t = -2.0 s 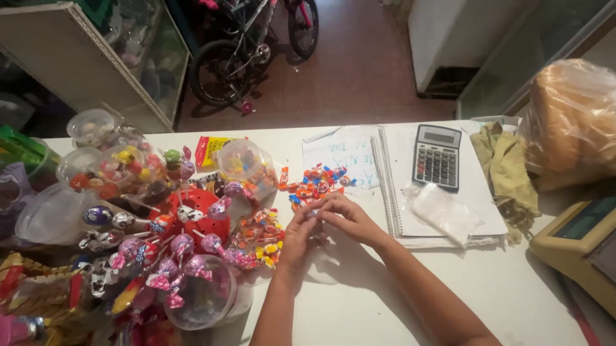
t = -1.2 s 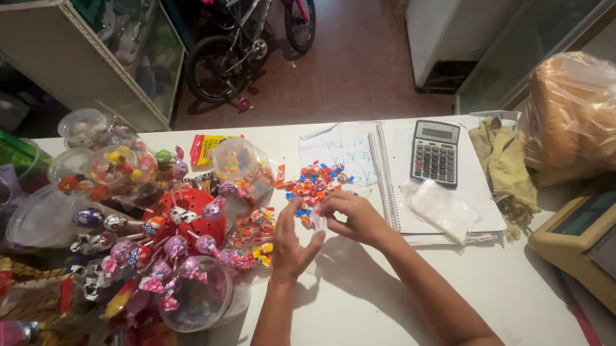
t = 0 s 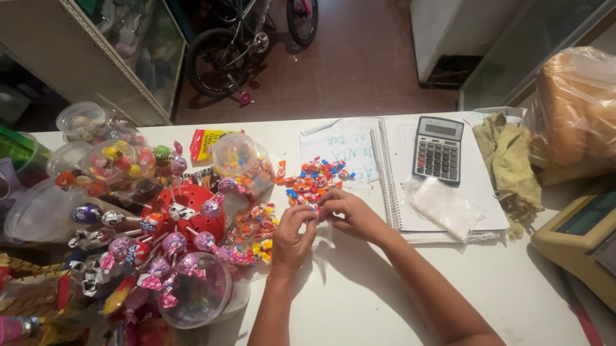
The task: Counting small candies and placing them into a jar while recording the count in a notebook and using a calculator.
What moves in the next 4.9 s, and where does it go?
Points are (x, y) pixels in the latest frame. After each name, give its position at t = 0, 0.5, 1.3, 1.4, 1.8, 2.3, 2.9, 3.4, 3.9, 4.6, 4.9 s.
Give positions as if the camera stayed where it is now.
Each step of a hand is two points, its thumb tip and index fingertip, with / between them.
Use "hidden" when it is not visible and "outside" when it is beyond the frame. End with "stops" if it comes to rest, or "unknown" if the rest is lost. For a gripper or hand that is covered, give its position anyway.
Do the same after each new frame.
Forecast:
red wrapped candy: hidden hidden (343, 185) (337, 195) (325, 216) hidden hidden hidden hidden hidden hidden
red wrapped candy: hidden hidden hidden hidden hidden hidden hidden hidden hidden (326, 200) (319, 210)
right hand: (327, 219)/(324, 221) (343, 190)/(340, 175) (344, 187)/(339, 181) (344, 192)/(336, 189) (332, 209)/(332, 211) (336, 200)/(335, 197) (335, 200)/(330, 196) (332, 196)/(320, 191) (328, 212)/(325, 212) (336, 193)/(328, 189) (329, 205)/(318, 207)

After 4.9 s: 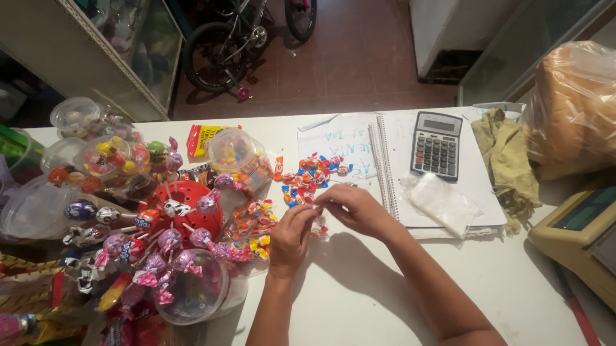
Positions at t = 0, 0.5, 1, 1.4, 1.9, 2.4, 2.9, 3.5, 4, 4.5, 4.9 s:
small clear plastic bag: (318, 225) (320, 219) (314, 217) stops
red wrapped candy: hidden hidden hidden hidden (320, 190) (317, 207) hidden hidden hidden hidden hidden
red wrapped candy: hidden hidden hidden hidden hidden hidden hidden (322, 181) (314, 202) hidden hidden
left hand: (314, 218)/(318, 212) (314, 217)/(315, 212) (304, 220)/(308, 206) (303, 216)/(309, 212) (302, 216)/(306, 211) (308, 216)/(311, 208) (304, 216)/(307, 208) (305, 215)/(307, 206) (306, 213)/(307, 207) stops
right hand: (326, 202)/(315, 204) (329, 209)/(326, 211) (325, 204)/(316, 203) (321, 210)/(311, 201) (327, 193)/(324, 189) (323, 202)/(316, 200) (328, 193)/(319, 179) (329, 183)/(324, 180) (326, 191)/(315, 192) (330, 181)/(318, 171) (329, 168)/(327, 163)

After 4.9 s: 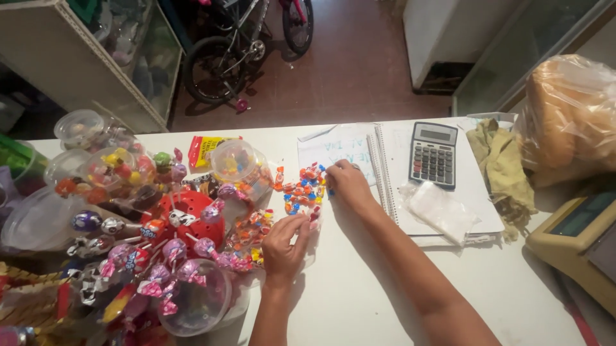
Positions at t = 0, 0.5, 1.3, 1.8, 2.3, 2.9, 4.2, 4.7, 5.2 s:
small clear plastic bag: (313, 225) (315, 224) (313, 221) (313, 222) (318, 221) (312, 231) (272, 252) stops
pile of small wrapped candies: (305, 188) (305, 188) (305, 188) (305, 188) (305, 188) (305, 188) (338, 188) (351, 200) (355, 198)
red wrapped candy: hidden (336, 184) (315, 206) hidden hidden hidden hidden hidden hidden
left hand: (309, 225)/(309, 221) (310, 221)/(312, 215) (305, 221)/(306, 214) (306, 223)/(310, 216) (311, 225)/(314, 216) (303, 242)/(304, 237) (358, 180)/(334, 167) (350, 194)/(311, 180) (353, 192)/(329, 174)
right hand: (329, 179)/(327, 173) (343, 182)/(337, 169) (321, 206)/(317, 201) (320, 231)/(310, 210) (332, 218)/(337, 217) (316, 228)/(313, 230) (382, 265)/(378, 258) (378, 268)/(375, 259) (383, 264)/(377, 257)

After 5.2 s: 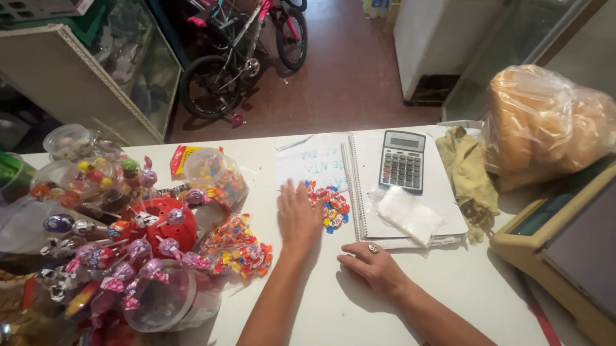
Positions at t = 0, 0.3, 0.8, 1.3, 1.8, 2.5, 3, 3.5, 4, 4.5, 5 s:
small clear plastic bag: hidden hidden hidden (400, 201) (370, 207) (297, 230) (303, 230) (303, 232) (303, 237) (296, 252) (296, 247)
left hand: (322, 198)/(301, 181) (327, 222)/(300, 202) (385, 213)/(386, 204) (404, 207)/(393, 195) (375, 192)/(362, 192) (303, 224)/(290, 215) (297, 222)/(289, 223) (295, 220)/(293, 221) (291, 220)/(292, 232) (288, 220)/(278, 219) (293, 222)/(280, 216)
right hand: (348, 266)/(342, 259) (347, 262)/(341, 255) (404, 225)/(402, 208) (425, 220)/(426, 201) (414, 221)/(420, 205) (300, 223)/(302, 218) (309, 212)/(311, 215) (309, 211)/(310, 217) (307, 214)/(313, 221) (306, 218)/(315, 197) (308, 216)/(312, 199)

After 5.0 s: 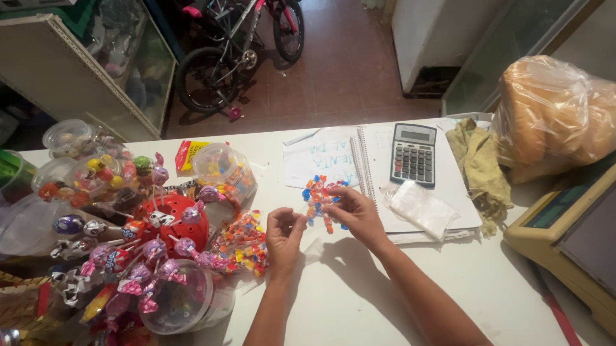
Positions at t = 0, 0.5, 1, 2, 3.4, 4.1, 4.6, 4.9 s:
small clear plastic bag: (310, 242) (314, 227) (316, 229) (319, 231) (297, 226) (295, 212) stops
blue and orange wrapped candy: hidden hidden hidden hidden hidden (314, 188) (296, 193) (291, 193)
left hand: (306, 217)/(293, 211) (308, 219)/(305, 216) (311, 221)/(308, 218) (319, 232)/(328, 223) (295, 209)/(290, 207) (289, 203)/(294, 196) stops
right hand: (323, 211)/(326, 194) (329, 205)/(327, 198) (327, 210)/(326, 206) (327, 234)/(323, 228) (324, 187)/(319, 178) (321, 197)/(324, 188) (309, 198)/(299, 194) (301, 202)/(296, 203)

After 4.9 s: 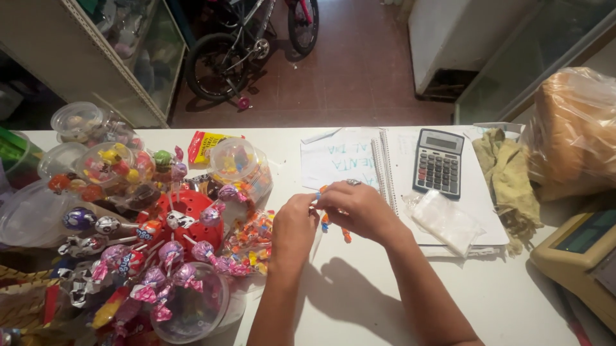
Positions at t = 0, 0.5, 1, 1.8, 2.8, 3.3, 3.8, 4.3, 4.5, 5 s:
right hand: (326, 208)/(321, 209) (330, 205)/(320, 202) (336, 195)/(325, 189) (334, 191)/(328, 185) (336, 196)/(317, 191) (329, 209)/(334, 206) (333, 200)/(328, 194) (323, 212)/(320, 205) (322, 213)/(317, 206) (346, 212)/(340, 209)

